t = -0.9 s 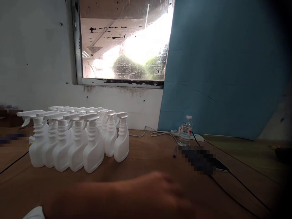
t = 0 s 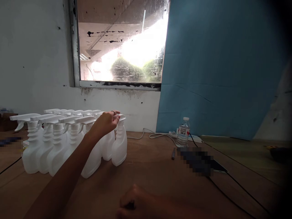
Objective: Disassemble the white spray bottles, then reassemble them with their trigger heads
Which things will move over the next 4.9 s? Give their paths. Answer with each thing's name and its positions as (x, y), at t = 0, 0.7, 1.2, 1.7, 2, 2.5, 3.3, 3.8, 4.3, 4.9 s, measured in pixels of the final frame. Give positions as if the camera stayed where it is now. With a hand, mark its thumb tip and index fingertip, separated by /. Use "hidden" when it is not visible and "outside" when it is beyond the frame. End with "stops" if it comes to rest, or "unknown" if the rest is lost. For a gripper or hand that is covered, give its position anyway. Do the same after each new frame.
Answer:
white plastic bottle body: (120, 147) (127, 151) (131, 154) (133, 157) (142, 146) (164, 145) (151, 128) (135, 124) (139, 123) (140, 127)
white trigger spray head: (121, 119) (129, 122) (133, 124) (135, 124) (149, 116) (188, 99) (272, 75) outside outside (153, 140)
thin white dip tube: hidden hidden hidden hidden hidden hidden (201, 105) (227, 119) (251, 132) (190, 191)
left hand: (120, 117)/(120, 115) (124, 118)/(127, 117) (128, 120)/(132, 119) (131, 120)/(134, 119) (140, 132)/(136, 116) (156, 154)/(157, 140) (144, 123)/(151, 134) (136, 128)/(133, 127) (141, 130)/(138, 129) (142, 139)/(146, 146)
right hand: (120, 217)/(133, 216) (118, 216)/outside (117, 217)/outside (129, 130)/(140, 118) (143, 121)/(152, 119) (186, 114)/(180, 100) (252, 89)/(236, 80) unknown

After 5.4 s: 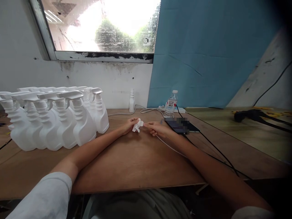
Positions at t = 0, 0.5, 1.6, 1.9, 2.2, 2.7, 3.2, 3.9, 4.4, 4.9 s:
white trigger spray head: (138, 125) (132, 125) stops
slim screwdriver: (162, 121) hidden (144, 128) (143, 129) (141, 131) (145, 126) (142, 129) (145, 130) (143, 128) (143, 128)
left hand: (140, 121)/(140, 121) (136, 116)/(134, 122) (135, 117)/(133, 121) (134, 117)/(132, 121) (134, 117)/(132, 121) (135, 117)/(132, 121) (132, 115)/(132, 120) stops
right hand: (141, 124)/(146, 128) (162, 125)/(158, 126) (139, 129)/(147, 130) (139, 128)/(144, 133) (137, 129)/(142, 134) (140, 124)/(145, 130) (138, 129)/(143, 134) (141, 129)/(147, 134) (138, 127)/(143, 132) (139, 127)/(142, 133)

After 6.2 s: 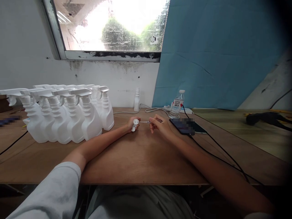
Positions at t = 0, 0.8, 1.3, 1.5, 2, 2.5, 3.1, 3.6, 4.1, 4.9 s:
white trigger spray head: (135, 124) (135, 125) (137, 124) (138, 124) (141, 122) (140, 123) (143, 125) (141, 125) stops
slim screwdriver: (151, 122) (152, 121) (152, 120) (156, 118) (160, 124) (168, 124) (169, 125) (168, 123) (168, 122) (172, 70)
small white ring gasket: hidden hidden (139, 117) (144, 116) (145, 125) (145, 125) hidden hidden hidden hidden
white plastic bottle body: (107, 114) (107, 114) (107, 114) (107, 114) (107, 114) (107, 114) (107, 114) (107, 114) (118, 110) (140, 102)
white trigger spray head: (104, 90) (104, 90) (104, 90) (104, 90) (104, 90) (104, 90) (104, 90) hidden hidden (165, 59)
right hand: (150, 118)/(154, 123) (150, 118)/(154, 124) (153, 116)/(153, 120) (157, 114)/(157, 118) (161, 115)/(162, 123) (167, 113)/(167, 119) (165, 114)/(166, 120) (164, 114)/(165, 120) (165, 113)/(167, 120) (156, 67)/(159, 70)

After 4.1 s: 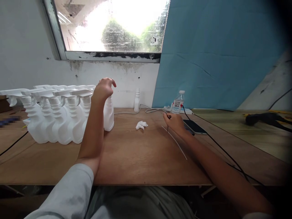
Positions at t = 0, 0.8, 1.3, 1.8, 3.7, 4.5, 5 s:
slim screwdriver: (168, 123) (173, 71) (199, 69) hidden (246, 62) (154, 80) (155, 84)
white plastic bottle body: (118, 112) (141, 103) (149, 94) (147, 93) (133, 100) (129, 104) (129, 104)
white trigger spray head: hidden (166, 61) (198, 42) (195, 38) outside (140, 72) (141, 81)
thin white dip tube: hidden hidden hidden hidden (232, 84) (156, 102) (159, 103)
right hand: (165, 113)/(168, 121) (156, 68)/(160, 71) (186, 61)/(181, 60) (181, 64)/(176, 59) outside (143, 79)/(147, 78) (141, 84)/(149, 89)

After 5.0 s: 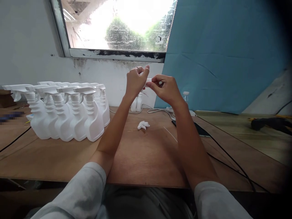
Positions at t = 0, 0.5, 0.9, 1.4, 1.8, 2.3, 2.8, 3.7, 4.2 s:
slim screwdriver: (160, 83) (150, 89) (165, 84) (182, 95) (170, 80) (158, 85) (158, 83) (153, 86) (155, 83)
white trigger spray head: (145, 80) (141, 82) (128, 81) (135, 84) (137, 86) (138, 86) (137, 84) (135, 84) (134, 83)
thin white dip tube: (166, 103) (169, 104) (171, 105) (167, 135) stops
left hand: (148, 66)/(145, 78) (146, 69)/(142, 78) (132, 64)/(128, 74) (139, 68)/(135, 78) (141, 72)/(136, 80) (142, 73)/(137, 81) (138, 70)/(134, 79) (133, 73)/(131, 79) (138, 71)/(133, 78)
right hand: (146, 83)/(154, 88) (141, 87)/(148, 95) (154, 83)/(160, 91) (174, 77)/(174, 88) (193, 48)/(169, 77) (149, 87)/(152, 89) (148, 82)/(155, 88) (145, 84)/(152, 90) (150, 78)/(156, 85)

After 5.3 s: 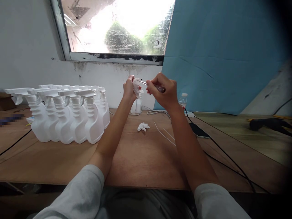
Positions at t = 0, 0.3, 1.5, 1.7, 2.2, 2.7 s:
slim screwdriver: (154, 86) (157, 86) (165, 93) (166, 93) (168, 91) (163, 86)
white trigger spray head: (137, 86) (136, 89) (133, 123) (133, 123) (133, 123) hidden
small white ring gasket: hidden (145, 78) (151, 137) stops
white spray bottle with trigger head: (94, 122) (94, 122) (94, 122) (94, 122) (96, 118) (134, 114)
left hand: (135, 74)/(134, 80) (136, 78)/(134, 83) (141, 118)/(137, 116) (135, 94)/(131, 92) (99, 99)/(98, 91) (130, 88)/(138, 84)
right hand: (147, 83)/(151, 89) (150, 82)/(154, 88) (158, 79)/(170, 91) (160, 78)/(172, 90) (162, 76)/(170, 89) (144, 92)/(147, 87)

